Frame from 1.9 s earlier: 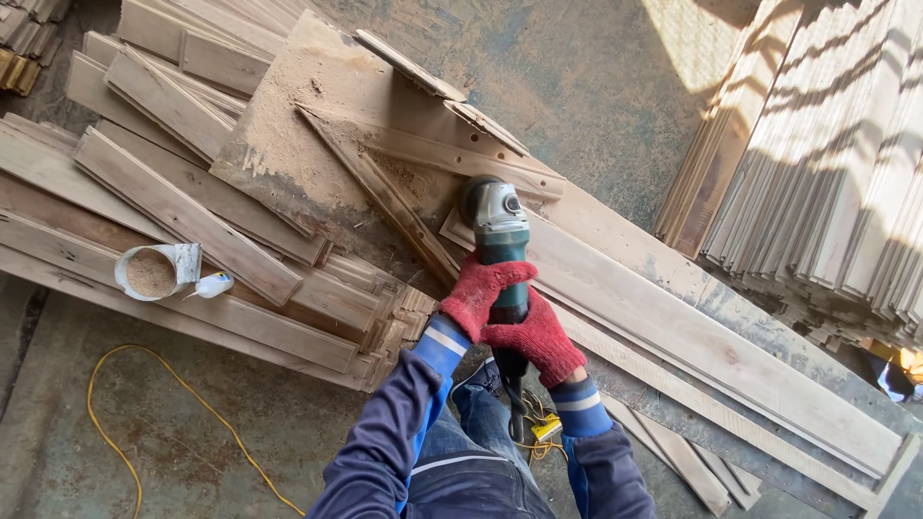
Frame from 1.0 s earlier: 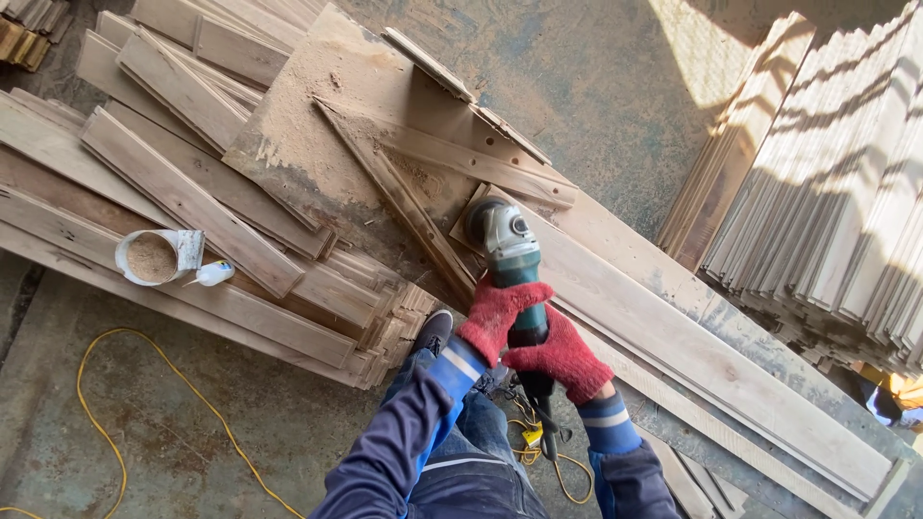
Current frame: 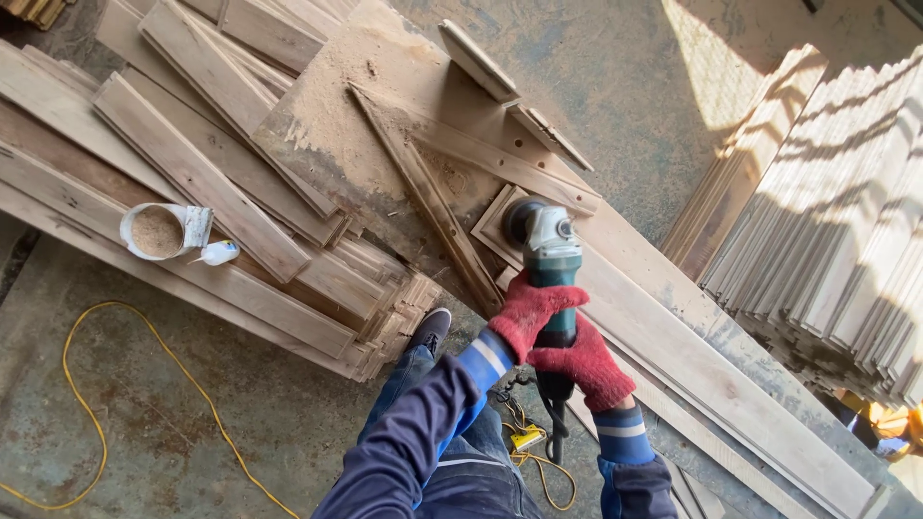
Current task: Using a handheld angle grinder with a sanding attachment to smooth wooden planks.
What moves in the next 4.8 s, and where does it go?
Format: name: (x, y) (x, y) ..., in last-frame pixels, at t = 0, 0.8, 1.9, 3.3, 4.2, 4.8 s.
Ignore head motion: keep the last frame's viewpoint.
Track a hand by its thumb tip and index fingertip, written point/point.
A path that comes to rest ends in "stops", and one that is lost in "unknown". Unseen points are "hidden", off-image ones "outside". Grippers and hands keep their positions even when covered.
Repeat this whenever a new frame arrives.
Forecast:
teal and silver angle grinder: (552, 275) (544, 259) (576, 310) (515, 265) (595, 348) (629, 363)
left hand: (583, 297)/(561, 280) (572, 273)/(550, 259) (611, 342)/(592, 314) (547, 288)/(527, 268) (625, 382)/(605, 353) (657, 393)/(635, 366)
right hand: (518, 359)/(537, 329) (522, 344)/(535, 313) (527, 384)/(551, 354) (477, 342)/(501, 313) (546, 411)/(568, 379) (579, 426)/(599, 392)

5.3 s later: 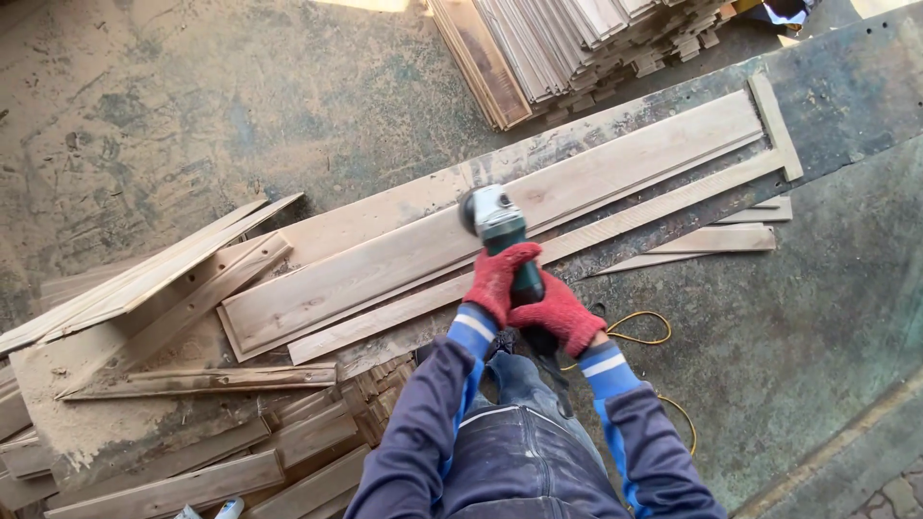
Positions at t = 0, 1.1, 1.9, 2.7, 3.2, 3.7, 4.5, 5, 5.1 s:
teal and silver angle grinder: (508, 245) (620, 289) (556, 244) (510, 254) (460, 269) (418, 276) (524, 254) (540, 251) (533, 251)
long wide pale wooden plank: (495, 222) (470, 207) (485, 237) stops
left hand: (538, 245)/(517, 241) (482, 182)/(474, 185) (593, 267)/(568, 248) (546, 260)/(533, 257) (495, 270)/(486, 265) (445, 272)/(438, 271) (554, 264)/(542, 258) (573, 258)/(559, 253) (566, 257)/(552, 252)
right hand: (501, 319)/(513, 288) (597, 353)/(600, 316) (547, 313)/(556, 283) (502, 331)/(518, 300) (457, 350)/(469, 311) (424, 358)/(436, 317) (511, 328)/(527, 300) (529, 322)/(543, 292) (524, 325)/(537, 294)

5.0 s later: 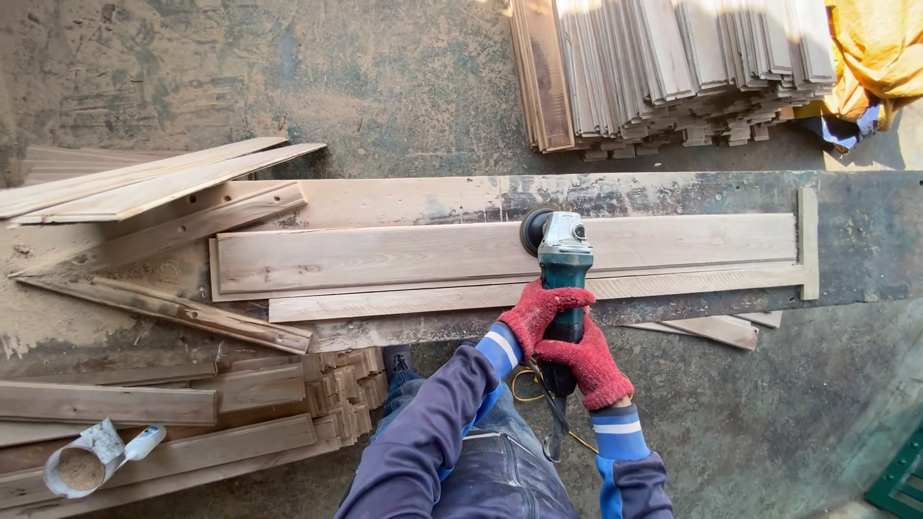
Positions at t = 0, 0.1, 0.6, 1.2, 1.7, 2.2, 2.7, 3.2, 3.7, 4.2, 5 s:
teal and silver angle grinder: (564, 278) (557, 276) (478, 269) (396, 270) (449, 276) (445, 279) (449, 282) (415, 279) (429, 277) (446, 277) (445, 278)
left hand: (595, 296)/(581, 285) (589, 293)/(575, 283) (511, 280)/(503, 270) (430, 274)/(426, 268) (478, 288)/(473, 280) (475, 292)/(470, 282) (479, 293)/(475, 283) (445, 283)/(439, 278) (459, 284)/(457, 278) (476, 290)/(470, 279) (477, 286)/(469, 278)
right hand: (532, 347)/(554, 320) (526, 347)/(548, 320) (451, 351)/(474, 316) (368, 360)/(396, 319) (420, 361)/(445, 325) (412, 365)/(441, 329) (419, 363)/(447, 328) (392, 364)/(419, 324) (403, 361)/(429, 327) (416, 359)/(444, 328) (420, 361)/(445, 327)

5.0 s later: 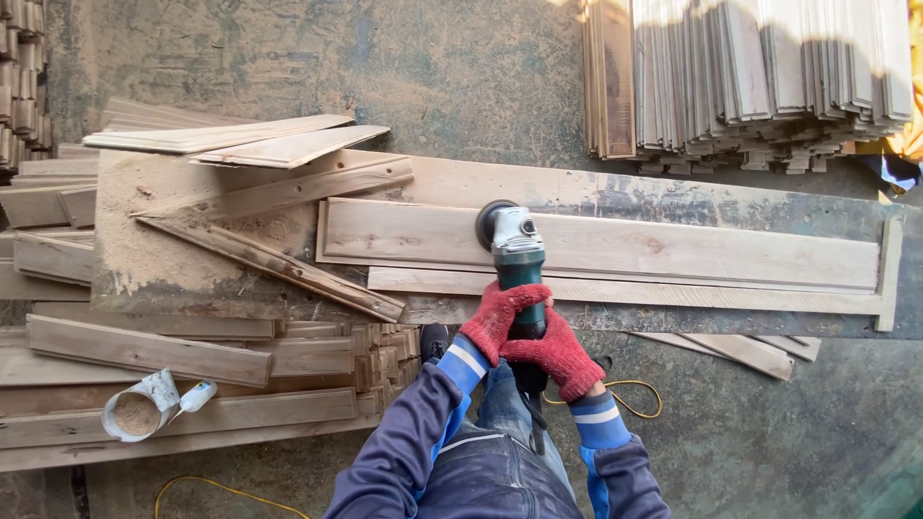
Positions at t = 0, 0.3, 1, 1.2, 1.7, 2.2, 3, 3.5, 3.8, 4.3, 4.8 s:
teal and silver angle grinder: (519, 274) (600, 283) (641, 290) (636, 292) (621, 291) (603, 291) (559, 285) (632, 296) (636, 295) (605, 291) (559, 283)
left hand: (550, 285)/(536, 278) (630, 304)/(613, 294) (672, 310)/(651, 299) (667, 312)/(645, 301) (650, 312)/(632, 301) (632, 309)/(615, 298) (593, 301)/(576, 293) (663, 319)/(646, 309) (670, 318)/(649, 306) (638, 311)/(619, 299) (592, 301)/(577, 287)
right hand: (493, 350)/(514, 321) (564, 350)/(583, 328) (600, 350)/(617, 331) (593, 353)/(611, 331) (580, 355)/(598, 332) (566, 356)/(584, 333) (532, 359)/(550, 330) (592, 360)/(609, 340) (596, 361)/(611, 337) (573, 360)/(589, 335) (531, 359)/(547, 330)

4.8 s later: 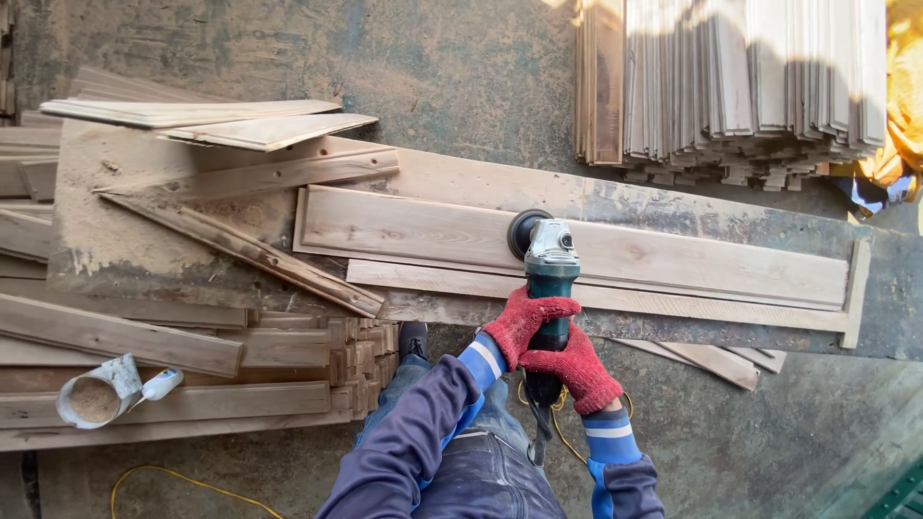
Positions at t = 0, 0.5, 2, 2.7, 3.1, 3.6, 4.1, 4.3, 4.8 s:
teal and silver angle grinder: (549, 285) (501, 279) (613, 301) (561, 301) (487, 283) (413, 275) (513, 290) (517, 292) (426, 284)
left hand: (581, 305)/(567, 291) (536, 296)/(525, 281) (647, 327)/(625, 310) (594, 322)/(580, 306) (517, 296)/(509, 286) (445, 283)/(438, 270) (534, 316)/(525, 291) (538, 317)/(529, 291) (459, 302)/(451, 278)
right hand: (516, 362)/(535, 333) (471, 363)/(491, 329) (573, 370)/(589, 346) (528, 377)/(545, 349) (460, 369)/(481, 333) (398, 364)/(419, 327) (478, 380)/(482, 363) (486, 384)/(490, 365) (400, 381)/(404, 359)

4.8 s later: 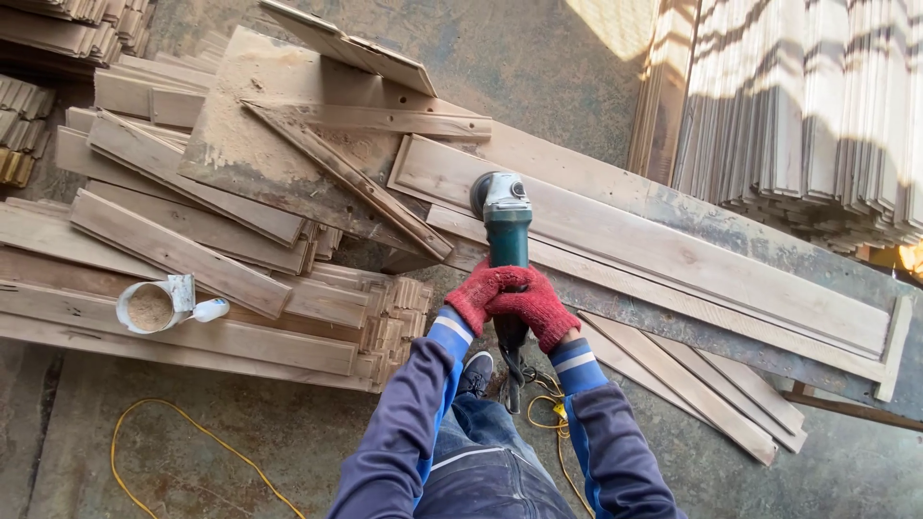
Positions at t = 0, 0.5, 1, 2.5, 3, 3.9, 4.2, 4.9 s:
teal and silver angle grinder: (508, 242) (485, 234) (506, 244) (622, 285) (514, 221) (453, 195) (434, 198) (554, 247)
left hand: (526, 272)/(518, 254) (509, 268)/(500, 250) (527, 279)/(517, 259) (627, 322)/(626, 313) (534, 256)/(526, 242) (477, 230)/(471, 220) (460, 235)/(456, 225) (565, 285)/(559, 272)
right hand: (480, 313)/(485, 296) (450, 302)/(461, 282) (475, 309)/(484, 288) (588, 338)/(596, 316) (478, 281)/(486, 266) (429, 257)/(436, 239) (417, 259)/(426, 235) (512, 296)/(519, 286)

